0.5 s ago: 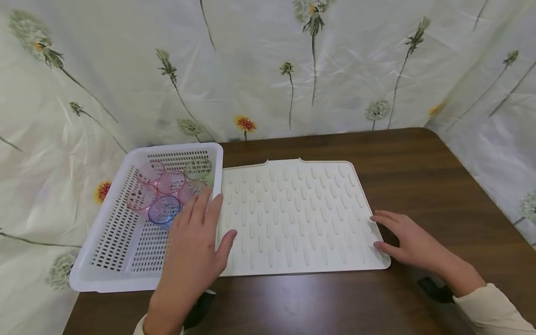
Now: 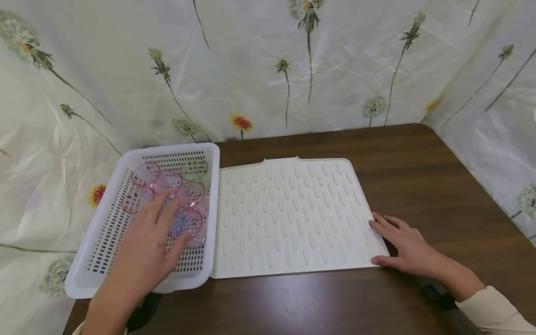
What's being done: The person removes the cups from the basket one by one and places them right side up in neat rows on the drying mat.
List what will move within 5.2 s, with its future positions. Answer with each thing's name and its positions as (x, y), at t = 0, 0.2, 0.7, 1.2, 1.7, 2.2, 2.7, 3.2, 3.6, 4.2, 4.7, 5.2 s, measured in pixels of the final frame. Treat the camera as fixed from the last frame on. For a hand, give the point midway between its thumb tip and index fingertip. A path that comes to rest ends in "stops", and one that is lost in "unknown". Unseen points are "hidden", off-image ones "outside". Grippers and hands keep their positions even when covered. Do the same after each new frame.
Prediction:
pink transparent cup: (189, 227) (189, 227) (189, 227) (189, 227) (189, 227) (189, 227) (189, 227) (187, 225) (182, 217) (182, 212) (186, 199) (199, 178)
left hand: (199, 214) (194, 211) (188, 202) (176, 211) (197, 224) (202, 225) (203, 221) (203, 221) (197, 212) (196, 207) (201, 197) (216, 174)

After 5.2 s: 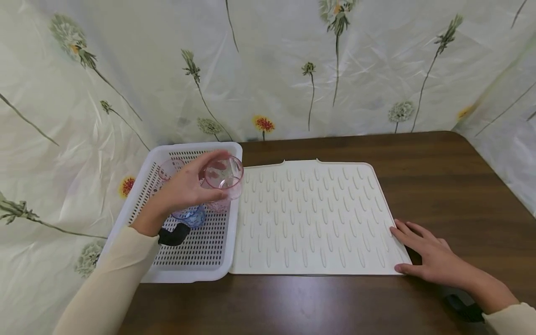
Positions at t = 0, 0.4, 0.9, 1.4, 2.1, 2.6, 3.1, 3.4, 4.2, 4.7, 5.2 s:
pink transparent cup: (224, 176) (248, 167) (284, 157) (307, 147) (323, 156) (338, 160) (351, 168) stops
left hand: (240, 173) (263, 165) (298, 155) (320, 144) (335, 152) (348, 158) (362, 164) (363, 168) (364, 168) (360, 162) (334, 133)

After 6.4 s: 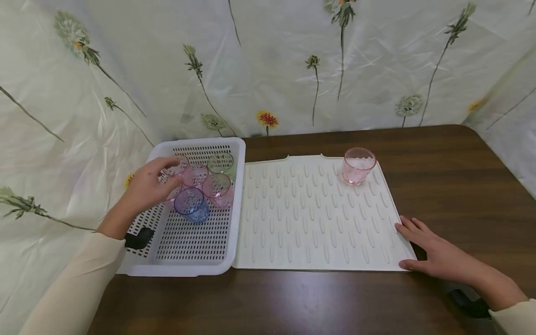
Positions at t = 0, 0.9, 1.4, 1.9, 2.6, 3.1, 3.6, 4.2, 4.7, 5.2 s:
pink transparent cup: (170, 191) (169, 191) (171, 197) (174, 194) (163, 169) (207, 140) (251, 132) (288, 134) (303, 140) (314, 153)
left hand: (195, 169) (180, 183) (188, 192) (192, 192) (178, 164) (223, 137) (265, 127) (300, 130) (313, 136) (324, 149)

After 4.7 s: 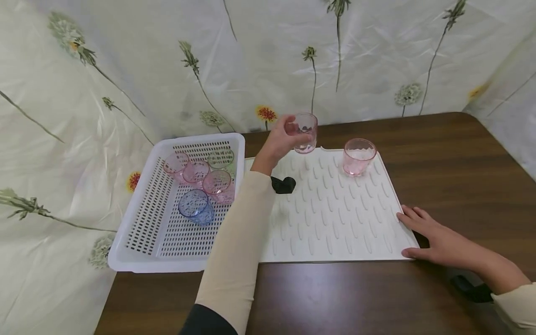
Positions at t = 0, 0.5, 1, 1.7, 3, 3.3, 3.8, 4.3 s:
pink transparent cup: (302, 133) (314, 146) (312, 153) (323, 160) stops
left hand: (312, 129) (323, 142) (323, 149) (333, 155) (326, 144) (315, 137) (261, 162) (210, 188)

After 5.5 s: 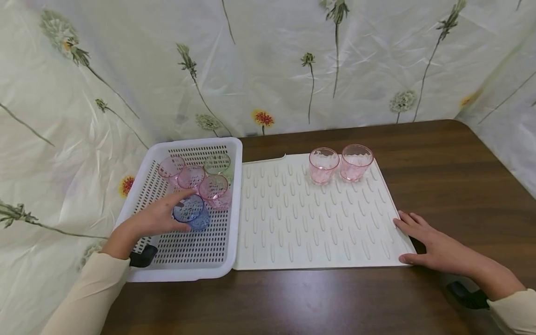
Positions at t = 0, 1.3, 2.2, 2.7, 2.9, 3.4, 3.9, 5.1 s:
blue transparent cup: (192, 212) (192, 212) (183, 190) (213, 175) (232, 171) (275, 156) (289, 153) (292, 160)
left hand: (208, 208) (208, 206) (200, 184) (228, 171) (246, 166) (288, 152) (302, 150) (304, 156)

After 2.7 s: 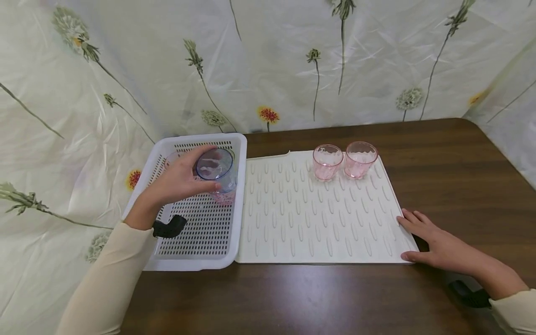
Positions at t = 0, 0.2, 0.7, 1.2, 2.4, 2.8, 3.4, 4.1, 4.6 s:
blue transparent cup: (217, 169) (235, 165) (278, 152) (292, 149) (295, 156) (295, 161) stops
left hand: (232, 166) (250, 162) (292, 149) (305, 146) (307, 153) (307, 156) (308, 159) (300, 144) (259, 137)

